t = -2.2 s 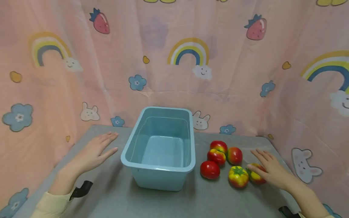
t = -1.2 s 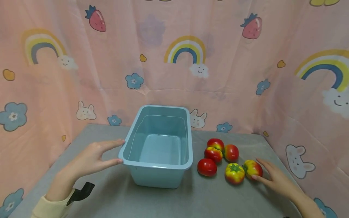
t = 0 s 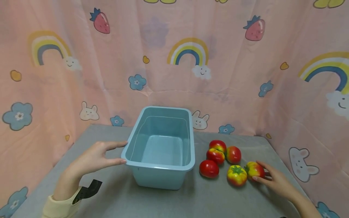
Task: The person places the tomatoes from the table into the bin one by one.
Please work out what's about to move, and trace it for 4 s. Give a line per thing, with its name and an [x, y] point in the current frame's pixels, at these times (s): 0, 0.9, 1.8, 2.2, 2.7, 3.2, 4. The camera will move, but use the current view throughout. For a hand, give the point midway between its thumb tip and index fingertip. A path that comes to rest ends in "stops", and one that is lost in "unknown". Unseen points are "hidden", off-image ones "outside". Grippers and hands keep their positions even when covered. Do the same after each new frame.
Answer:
red and yellow tomato: [255, 171] [256, 171] [251, 160] [245, 155] [236, 149] [227, 142] [211, 136]
right hand: [258, 168] [258, 167] [254, 157] [249, 153] [239, 147] [231, 141] [216, 134]

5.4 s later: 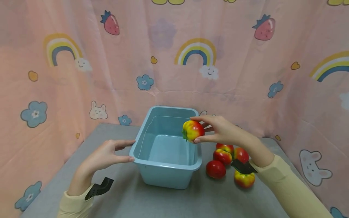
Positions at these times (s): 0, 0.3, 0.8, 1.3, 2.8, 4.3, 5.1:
red and yellow tomato: [193, 131] [178, 143] stops
right hand: [198, 131] [194, 129] [199, 131] [212, 135] [243, 154] [248, 172] [246, 172]

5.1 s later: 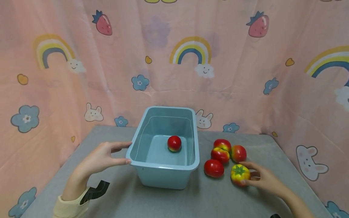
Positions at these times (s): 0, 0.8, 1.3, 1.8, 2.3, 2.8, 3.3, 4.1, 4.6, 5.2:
red and yellow tomato: [240, 175] [242, 174] [240, 172] [238, 167] [235, 162] [231, 157] [226, 151] [219, 145] [210, 142] [201, 138]
right hand: [243, 170] [244, 170] [243, 167] [241, 162] [238, 159] [235, 154] [230, 149] [223, 143] [215, 140] [206, 136]

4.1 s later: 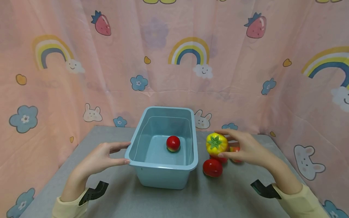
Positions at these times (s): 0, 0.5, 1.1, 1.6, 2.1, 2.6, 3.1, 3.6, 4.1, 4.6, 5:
red and yellow tomato: [217, 145] [208, 141] [199, 137] [192, 134] [188, 131] [163, 164] stops
right hand: [221, 143] [213, 140] [205, 136] [198, 133] [193, 131] [189, 128] [196, 131] [203, 136] [207, 142] [212, 149] [215, 153]

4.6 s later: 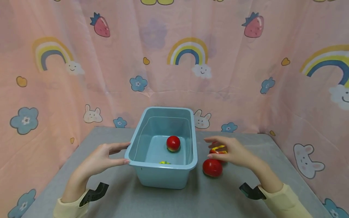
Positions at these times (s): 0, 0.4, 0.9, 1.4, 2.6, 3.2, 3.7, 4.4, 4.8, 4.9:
red tomato: [212, 168] [212, 168] [212, 168] [212, 168] [211, 166] [211, 166] [211, 166] [212, 162] [212, 160] [212, 159]
right hand: [211, 148] [214, 152] [218, 158] [221, 161] [218, 165] [217, 165] [217, 165] [220, 161] stops

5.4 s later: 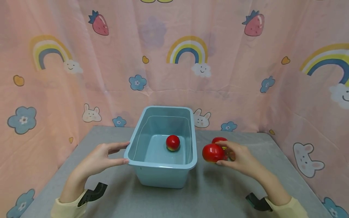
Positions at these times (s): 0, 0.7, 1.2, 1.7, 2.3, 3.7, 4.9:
red tomato: [213, 153] [212, 148] [211, 143] [206, 137] [200, 130] [181, 125] [178, 158]
right hand: [221, 154] [220, 148] [219, 143] [215, 138] [209, 130] [188, 126] [197, 127]

